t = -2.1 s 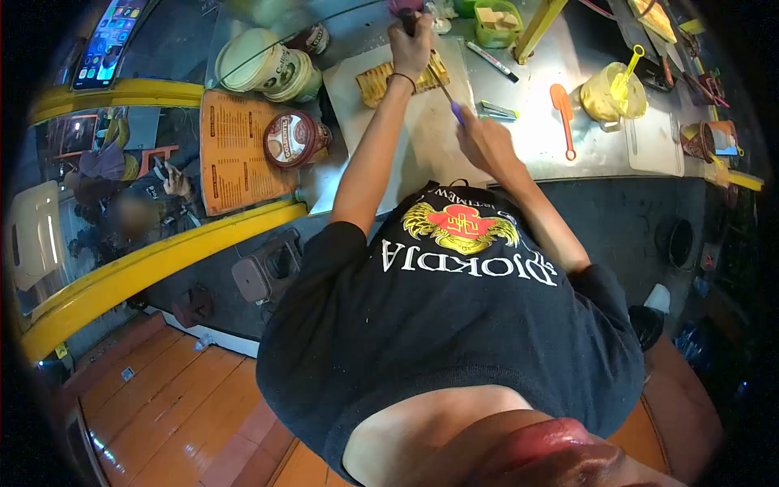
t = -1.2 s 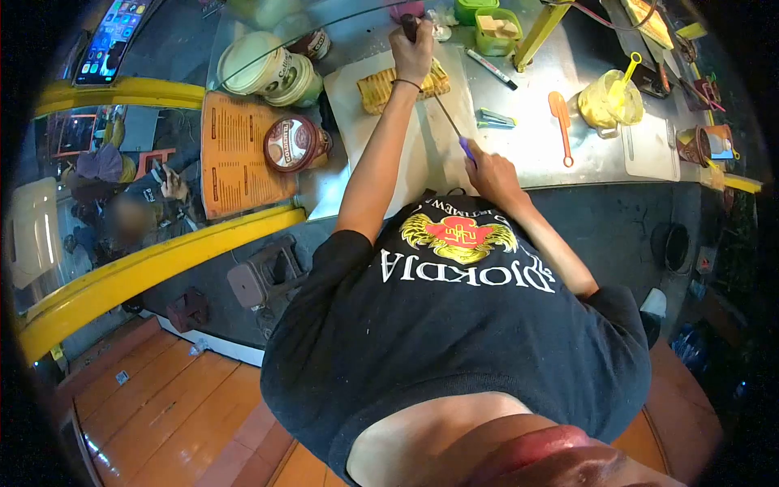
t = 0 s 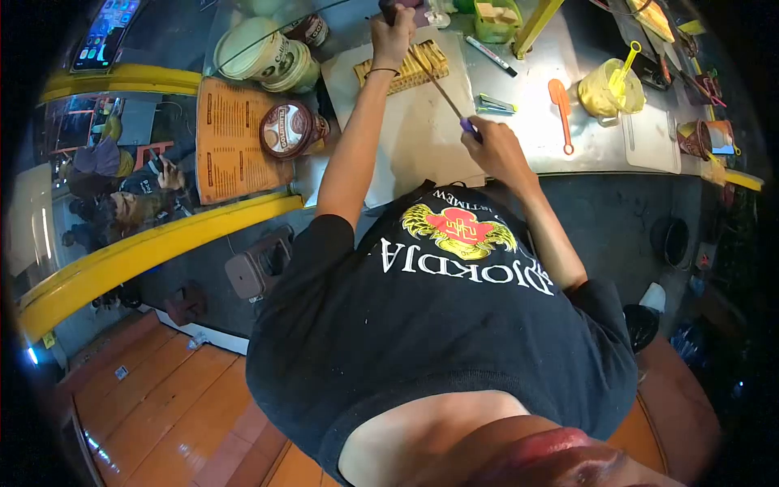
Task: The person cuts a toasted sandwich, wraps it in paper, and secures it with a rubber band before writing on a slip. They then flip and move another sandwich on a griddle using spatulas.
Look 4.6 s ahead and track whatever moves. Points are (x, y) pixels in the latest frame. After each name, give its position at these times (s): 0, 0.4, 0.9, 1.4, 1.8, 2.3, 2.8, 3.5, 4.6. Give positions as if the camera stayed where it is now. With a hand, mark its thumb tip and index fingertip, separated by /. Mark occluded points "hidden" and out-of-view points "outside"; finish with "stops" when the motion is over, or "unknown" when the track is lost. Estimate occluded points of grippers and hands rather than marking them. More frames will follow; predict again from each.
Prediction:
long knife with purple handle: (453, 107) (438, 105) (433, 97) (421, 87) (422, 95) (421, 96) (449, 125) (413, 88) (407, 91)
long fork with dark wooden handle: (389, 17) (395, 22) (395, 24) (395, 23) (390, 23) (390, 24) (386, 23) (376, 31) (375, 29)
left hand: (403, 7)/(401, 23) (410, 16)/(408, 30) (413, 14)/(402, 28) (415, 16)/(402, 32) (408, 12)/(397, 26) (410, 13)/(401, 28) (411, 12)/(398, 29) (394, 20)/(391, 36) (392, 19)/(386, 38)
right hand: (463, 129)/(467, 127) (442, 118)/(455, 129) (441, 113)/(449, 125) (425, 95)/(435, 105) (428, 112)/(437, 120) (433, 111)/(439, 118) (461, 153)/(469, 160) (422, 103)/(430, 104) (416, 110)/(422, 106)

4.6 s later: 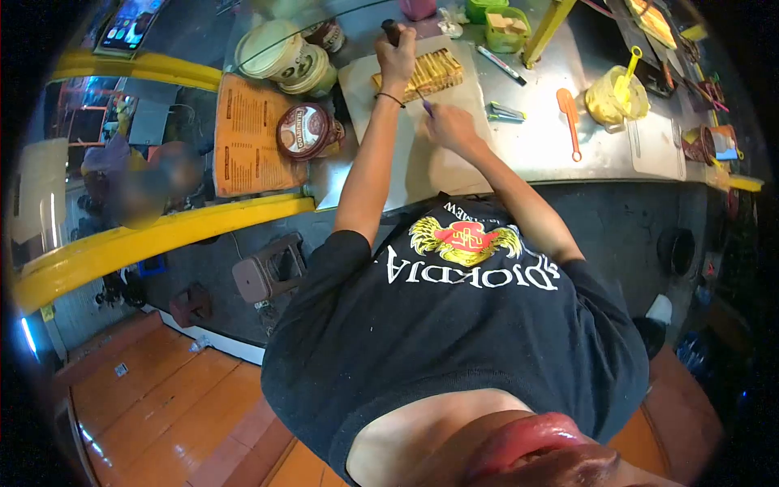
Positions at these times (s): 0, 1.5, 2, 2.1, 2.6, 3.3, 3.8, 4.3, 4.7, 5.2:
long knife with purple handle: (421, 97) (435, 128) (414, 104) (410, 100) (404, 100) (420, 125) (409, 109) (458, 168) (494, 121) (490, 126)
long fork with dark wooden handle: (393, 35) (366, 44) (375, 42) (374, 43) (370, 45) (373, 45) (371, 44) (367, 41) (310, 69) (308, 91)
left hand: (409, 26)/(403, 44) (381, 34)/(375, 53) (391, 34)/(385, 51) (390, 35)/(386, 46) (386, 35)/(378, 50) (385, 36)/(379, 53) (389, 36)/(382, 51) (386, 34)/(379, 53) (334, 48)/(330, 66) (305, 78)/(315, 86)
right hand: (431, 115)/(436, 112) (459, 160)/(456, 143) (430, 127)/(434, 124) (421, 117)/(425, 113) (417, 124)/(420, 114) (438, 154)/(442, 147) (419, 127)/(421, 119) (485, 203)/(480, 181) (505, 148)/(503, 126) (499, 161)/(498, 141)

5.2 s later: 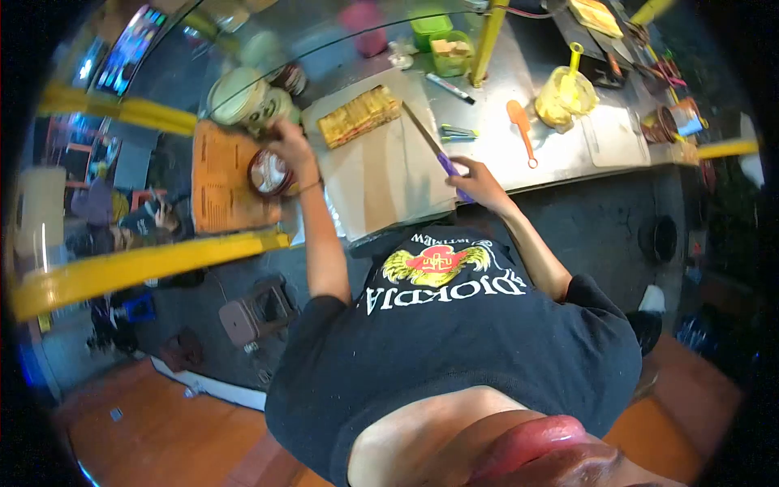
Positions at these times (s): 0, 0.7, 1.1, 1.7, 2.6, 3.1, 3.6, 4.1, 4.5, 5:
long knife with purple handle: (433, 146) (508, 125) hidden hidden (538, 148) stops
long fork with dark wooden handle: (275, 134) (389, 134) (470, 144) stops
uncut toasted sandwich: (596, 16) (596, 16) (596, 16) (602, 17) (599, 6) (631, 32) (616, 20) (609, 21) (611, 26) (608, 19)
spatula with reddish-brown wooden handle: (610, 60) (610, 60) (615, 60) (593, 26) outside (607, 28) (578, 13) (587, 15) (595, 4) (604, 31)
spatula with dark brown handle: (627, 56) (627, 56) (630, 60) (621, 18) (605, 14) (632, 55) (619, 51) (608, 42) (615, 48) (624, 28)
left hand: (269, 121)/(278, 128) (563, 164)/(568, 154) (616, 62)/(623, 76) (607, 36)/(600, 49) (592, 4)/(584, 11) (624, 39)/(610, 42) (597, 22)/(585, 28) (605, 24)/(597, 31) (614, 10)/(605, 15) (626, 43)/(620, 53)
right hand: (449, 178)/(448, 160) (530, 164)/(523, 161) (649, 60)/(647, 63) (641, 29)/(638, 22) (624, 15)/(619, 12) (656, 66)/(652, 62) (645, 48)/(640, 51) (639, 41)/(634, 44) (652, 60)/(650, 59) (656, 52)/(656, 45)

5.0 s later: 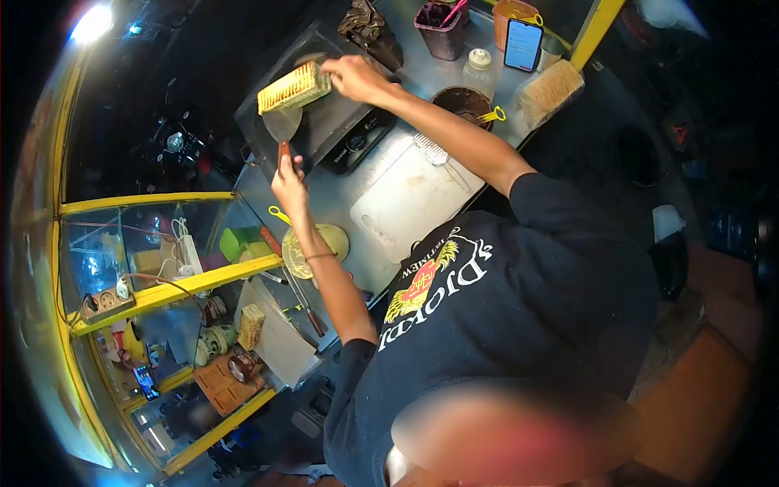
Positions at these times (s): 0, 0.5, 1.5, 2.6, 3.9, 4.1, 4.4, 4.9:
spatula with reddish-brown wooden handle: (284, 136) (302, 157) (296, 167) stops
spatula with dark brown handle: (320, 63) (358, 101) (343, 106) stops
white plastic bag: hidden hidden hidden hidden (328, 351) (313, 358) (289, 355) (273, 376)
white marker pen: (274, 278) (274, 278) (274, 278) (274, 278) (274, 278) (274, 278) (274, 278) (263, 340)
black marker cap: (281, 283) (281, 283) (281, 283) (281, 283) (281, 283) (281, 283) (281, 283) (277, 345)
left hand: (282, 154)/(299, 158) (304, 183)/(324, 171) (231, 423)/(235, 411) (144, 481)/(135, 476) (323, 364)/(323, 356) (299, 373)/(298, 365) (277, 367)/(275, 362) (273, 374)/(271, 367)
right hand: (335, 72)/(326, 63) (372, 120)/(387, 90) (512, 232)/(516, 233) (449, 345)/(450, 341) (321, 334)/(328, 331) (313, 337)/(319, 331) (274, 290)/(277, 281) (265, 342)/(268, 339)

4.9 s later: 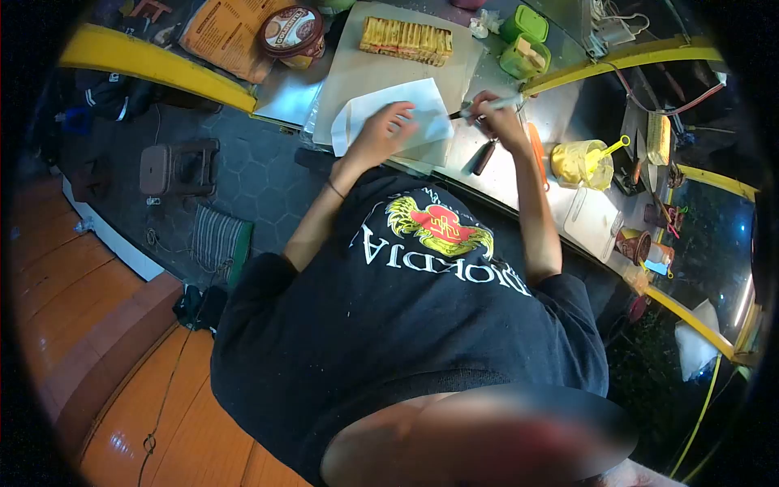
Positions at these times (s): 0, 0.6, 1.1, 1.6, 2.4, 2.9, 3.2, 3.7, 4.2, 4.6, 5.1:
white plastic bag: (392, 119) (382, 112) (376, 117) (379, 114) (383, 110) (394, 114) (386, 115) (387, 100) (380, 38) (388, 38) (407, 38)
white marker pen: (489, 106) (447, 108) (418, 95) (434, 95) (429, 119) (491, 86) stops
black marker cap: (455, 116) (410, 125) (356, 119) (355, 120) (396, 140) (454, 120) (490, 109) stops
left hand: (416, 124)/(414, 113) (409, 119)/(390, 137) (366, 113)/(364, 111) (367, 113)/(364, 113) (404, 141)/(394, 145) (358, 131)/(344, 131) (354, 123)/(348, 117) (382, 106)/(387, 103) (359, 69)/(359, 67) (359, 35)/(360, 31) (395, 40)/(380, 17)
right hand: (476, 103)/(475, 105) (432, 99)/(431, 105) (400, 95)/(396, 95) (415, 93)/(414, 94) (413, 122)/(414, 128) (483, 92)/(499, 116) (439, 106)/(447, 121) (385, 117)/(390, 117) (418, 44)/(433, 45) (422, 16)/(447, 28) (452, 10)/(458, 13)

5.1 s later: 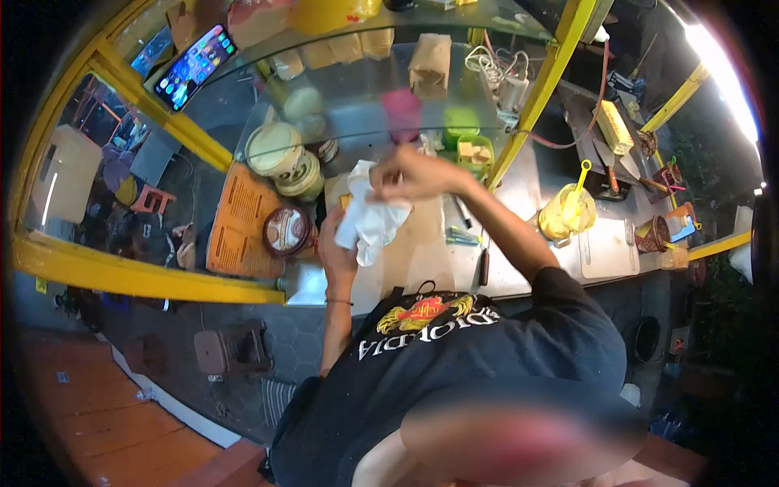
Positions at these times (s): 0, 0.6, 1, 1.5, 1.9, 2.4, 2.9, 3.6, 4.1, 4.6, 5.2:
uncut toasted sandwich: (613, 128) (613, 128) (613, 128) (613, 128) (613, 128) (613, 128) (613, 128) (629, 131) (640, 141) (622, 134) (614, 129)
spatula with reddish-brown wooden handle: (609, 166) (609, 166) (609, 166) (609, 166) (609, 166) (609, 166) (609, 164) (608, 129) (615, 131) (599, 126) (606, 120)
spatula with dark brown handle: (637, 172) (637, 172) (637, 172) (637, 172) (637, 172) (637, 172) (639, 174) (645, 148) (651, 147) (624, 138) (621, 138)
white plastic bag: (370, 217) (379, 271) (350, 230) (354, 191) (403, 155) (447, 83) stops
brown cardboard food box: (430, 66) (424, 70) (404, 237) (413, 238) (417, 161) (432, 88) stops
left hand: (362, 224)/(343, 209) (345, 255)/(348, 242) (322, 201)/(327, 189) (374, 226)/(368, 192) (433, 250)/(457, 211) (548, 256)/(552, 280) (616, 176)/(617, 188) (621, 143)/(610, 151) (626, 142)/(618, 152) (608, 131)/(603, 139) (621, 130)/(609, 139)
right hand: (383, 190)/(389, 187) (413, 68)/(406, 59) (473, 229)/(433, 228) (459, 235)/(426, 234) (474, 179)/(431, 155) (565, 216)/(550, 220) (660, 183)/(658, 182) (663, 148)/(658, 149) (663, 140)/(661, 142) (647, 131)/(644, 132) (640, 130)/(639, 133)

